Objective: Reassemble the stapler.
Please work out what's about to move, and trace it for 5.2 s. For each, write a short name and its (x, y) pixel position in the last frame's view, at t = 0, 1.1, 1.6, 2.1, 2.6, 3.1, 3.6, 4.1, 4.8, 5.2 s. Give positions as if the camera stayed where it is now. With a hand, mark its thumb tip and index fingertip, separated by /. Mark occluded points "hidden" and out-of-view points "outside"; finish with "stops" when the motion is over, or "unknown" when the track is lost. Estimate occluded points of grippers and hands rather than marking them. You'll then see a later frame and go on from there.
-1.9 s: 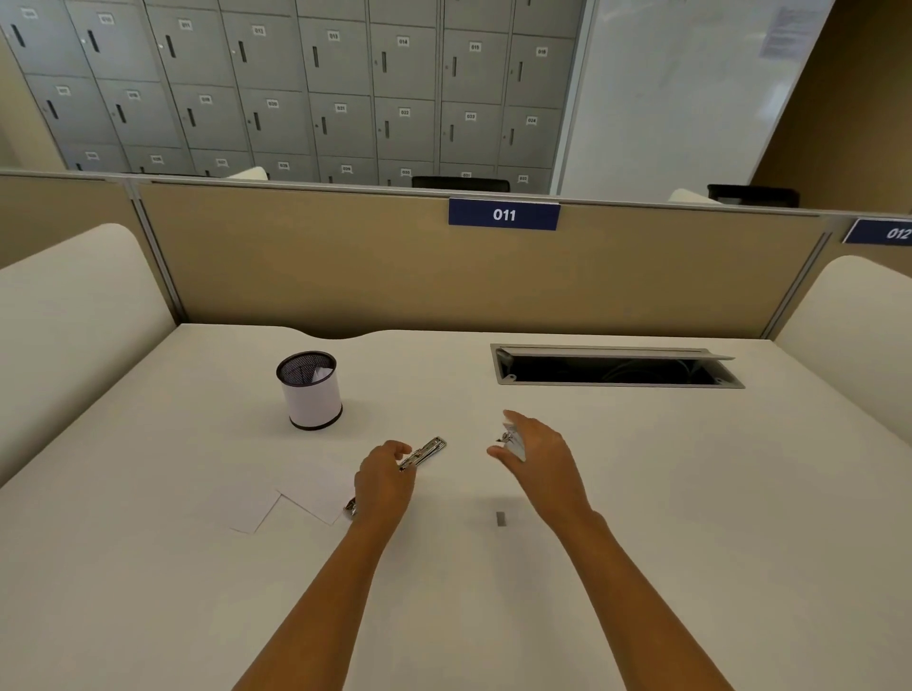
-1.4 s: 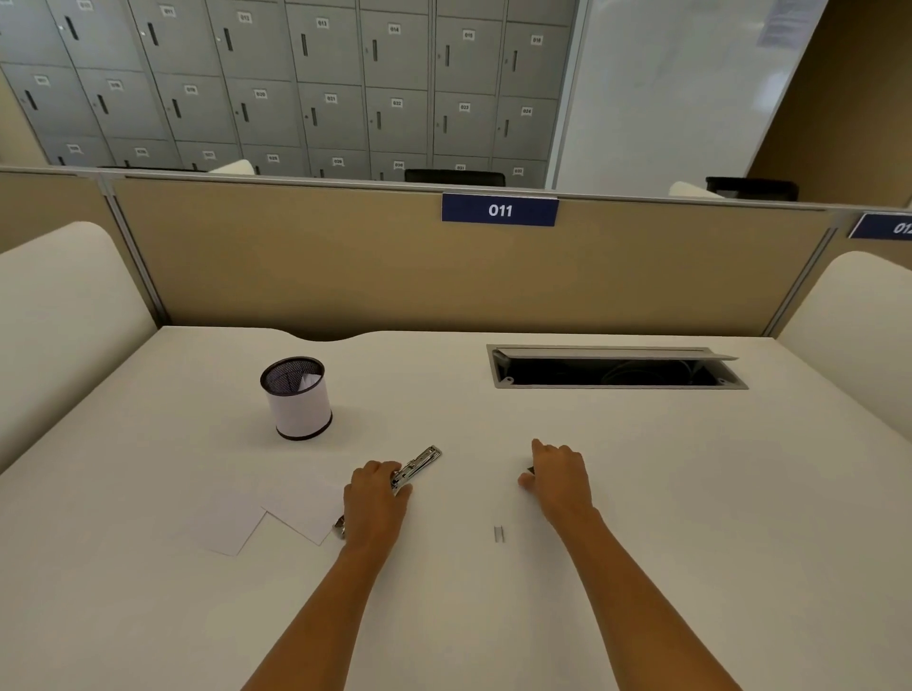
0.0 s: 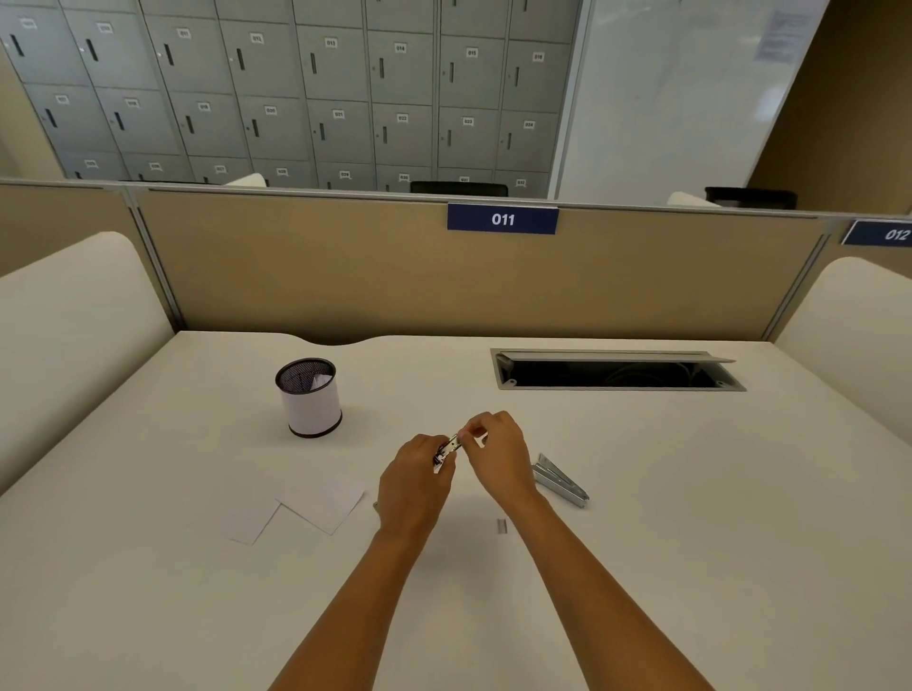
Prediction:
silver stapler: (443, 453) (455, 452) (451, 456) (445, 449) (446, 448) (459, 454) (461, 451) (461, 452) (469, 462) (458, 481)
strip of staples: (502, 526) (502, 526) (502, 526) (502, 526) (496, 488) (490, 442) (483, 445) hidden hidden hidden
left hand: (450, 448)/(448, 437) (462, 449)/(458, 438) (462, 441)/(461, 436) (457, 443)/(450, 437) (461, 444)/(454, 434) (474, 456)/(470, 445) (476, 454)/(472, 441) (477, 455)/(471, 440) (468, 457)/(458, 452) (477, 454)/(479, 476)
right hand: (464, 429)/(465, 426) (483, 429)/(486, 426) (470, 431)/(469, 427) (495, 495)/(508, 490) (515, 503)/(507, 501) (492, 438)/(490, 430) (486, 442)/(482, 429) (486, 442)/(482, 428) (500, 462)/(492, 462) (511, 453)/(507, 445)

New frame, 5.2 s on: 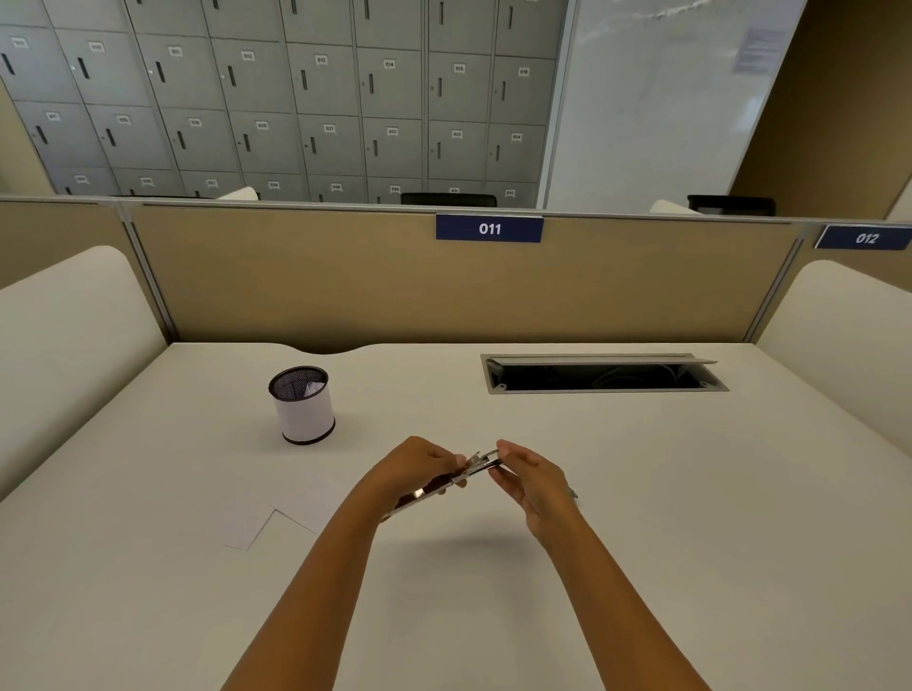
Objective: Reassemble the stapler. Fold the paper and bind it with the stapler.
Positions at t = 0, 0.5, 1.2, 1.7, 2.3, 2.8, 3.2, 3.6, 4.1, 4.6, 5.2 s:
silver stapler: (447, 480) (457, 484) (451, 491) (506, 486) (520, 508) (516, 503) (560, 528) stops
small white paper sheet: (312, 504) (312, 504) (312, 504) (312, 504) (328, 510) (327, 488) (432, 446) (439, 456) (437, 432) (455, 445) (452, 451)
left hand: (466, 455)/(468, 476) (460, 462)/(465, 490) (456, 474)/(471, 490) (375, 467)/(385, 453) (330, 489)/(293, 469) (321, 462)/(311, 456) (404, 441)/(415, 439) (432, 442)/(427, 443) (435, 433)/(441, 432) stops
right hand: (500, 454)/(496, 446) (499, 434)/(500, 417) (446, 510)/(439, 460) (492, 495)/(490, 461) (522, 507)/(533, 472) (519, 507)/(530, 471) (449, 444)/(465, 436) (461, 445)/(459, 430) (437, 461)/(441, 429) (477, 436)/(469, 430) (471, 438)/(468, 434)

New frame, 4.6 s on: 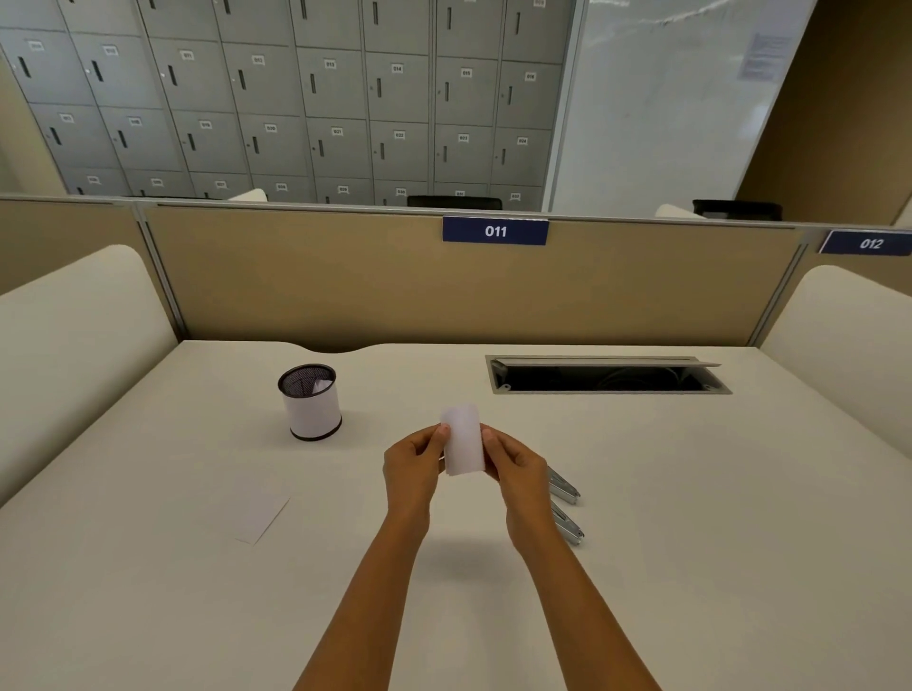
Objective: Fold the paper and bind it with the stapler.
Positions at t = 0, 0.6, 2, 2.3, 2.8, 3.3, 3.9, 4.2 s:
small white paper sheet: (462, 440) (459, 446) (471, 446) (464, 449) (458, 440) (458, 443) (480, 452) (486, 448)
left hand: (445, 426)/(445, 427) (439, 424)/(443, 434) (444, 432)/(442, 429) (463, 425)/(453, 422) (463, 404)/(453, 404) (456, 408)/(445, 409) (466, 420)/(466, 418) (452, 421)/(455, 417)
right hand: (482, 433)/(475, 427) (477, 435)/(473, 431) (491, 432)/(489, 433) (483, 431)/(486, 426) (476, 444)/(476, 447) (471, 436)/(472, 434) (490, 426)/(496, 420) (492, 425)/(500, 420)

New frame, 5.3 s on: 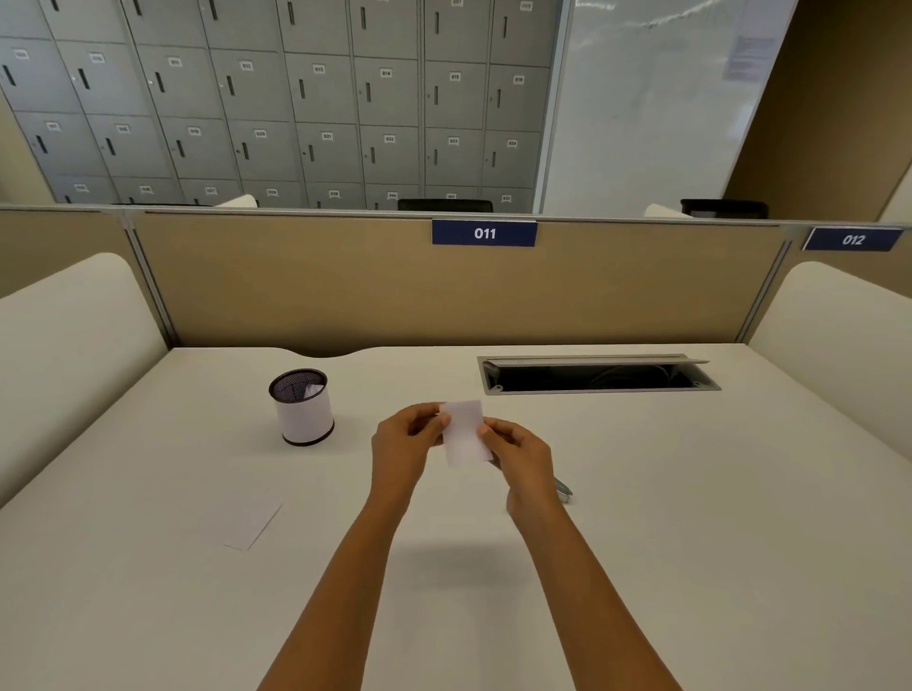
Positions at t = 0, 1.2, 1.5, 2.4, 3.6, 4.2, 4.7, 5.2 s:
silver stapler: hidden (496, 489) (489, 483) (480, 488) (498, 452) (481, 460) (507, 477) (503, 485)
small white paper sheet: (465, 432) (452, 430) (460, 442) (465, 457) (468, 439) (457, 445) (427, 490) (423, 510)
left hand: (441, 414)/(441, 404) (439, 408)/(436, 402) (456, 416)/(453, 409) (466, 425)/(464, 420) (455, 421)/(468, 418) (460, 433)/(473, 420) (409, 483)/(415, 482) (382, 489)/(385, 475)
right hand: (483, 426)/(484, 421) (502, 491)/(483, 484) (494, 473)/(472, 470) (471, 450)/(472, 477) (484, 446)/(487, 436) (476, 456)/(477, 443) (512, 491)/(518, 476) (521, 498)/(513, 473)

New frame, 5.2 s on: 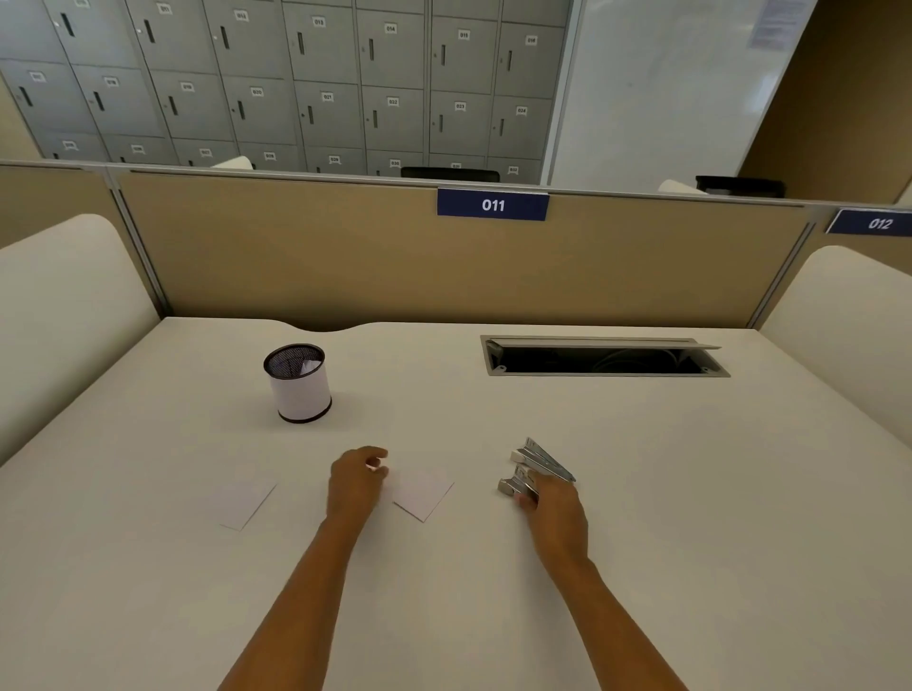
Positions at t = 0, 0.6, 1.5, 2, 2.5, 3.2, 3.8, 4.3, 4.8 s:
silver stapler: (544, 462) (536, 447) (528, 424) (462, 442) (485, 443) (448, 458) (519, 443) (523, 446) (534, 447)
small white paper sheet: (239, 502) (243, 493) (303, 453) (417, 440) (435, 430) (434, 412) (457, 420) stops
left hand: (381, 470)/(384, 456) (269, 482)/(222, 461) (314, 442)/(308, 444) (423, 424)/(398, 422) (428, 431)/(417, 429) (422, 405)/(436, 425) (443, 404)/(439, 392) (438, 397)/(437, 388) (436, 392)/(438, 386)
right hand: (523, 484)/(516, 458) (548, 466)/(549, 451) (498, 432)/(510, 440) (417, 452)/(435, 457) (467, 429)/(474, 432) (430, 447)/(440, 429) (475, 399)/(487, 411) (479, 400)/(488, 414) (483, 400)/(491, 411)

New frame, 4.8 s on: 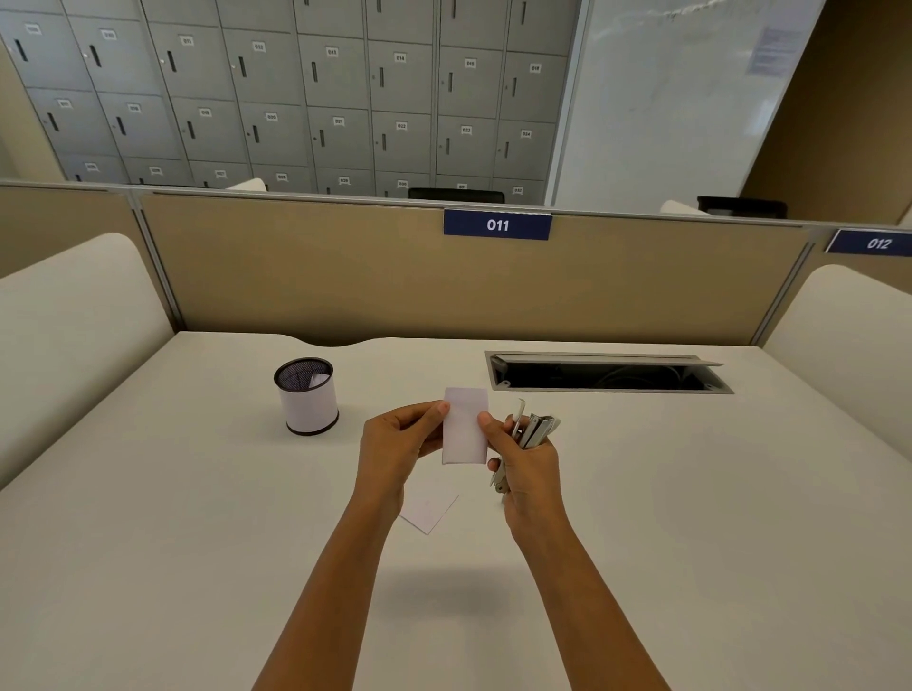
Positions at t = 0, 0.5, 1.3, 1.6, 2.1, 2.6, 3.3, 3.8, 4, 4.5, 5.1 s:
silver stapler: (527, 440) (532, 442) (520, 435) (524, 465) (528, 422) (525, 418) (524, 451) (492, 461) (488, 457) (475, 457) (478, 458)
small white paper sheet: (465, 425) (470, 428) (455, 433) (432, 409) (468, 432) (470, 437) (448, 405) (454, 409) (455, 417) (469, 418) (471, 421)
left hand: (441, 404)/(443, 399) (443, 407)/(441, 402) (460, 397)/(454, 395) (431, 374)/(427, 377) (446, 402)/(444, 396) (448, 410)/(457, 404) (433, 401)/(438, 396) (437, 391)/(430, 388) (440, 391)/(439, 388) (448, 392)/(442, 384) (451, 391)/(449, 385)
right hand: (486, 412)/(495, 423) (493, 410)/(505, 421) (477, 423)/(488, 435) (478, 457)/(488, 470) (483, 410)/(499, 415) (486, 409)/(508, 412) (500, 403)/(487, 422) (484, 425)/(468, 439) (474, 430)/(463, 430) (471, 423)/(468, 424) (468, 422)/(473, 427)

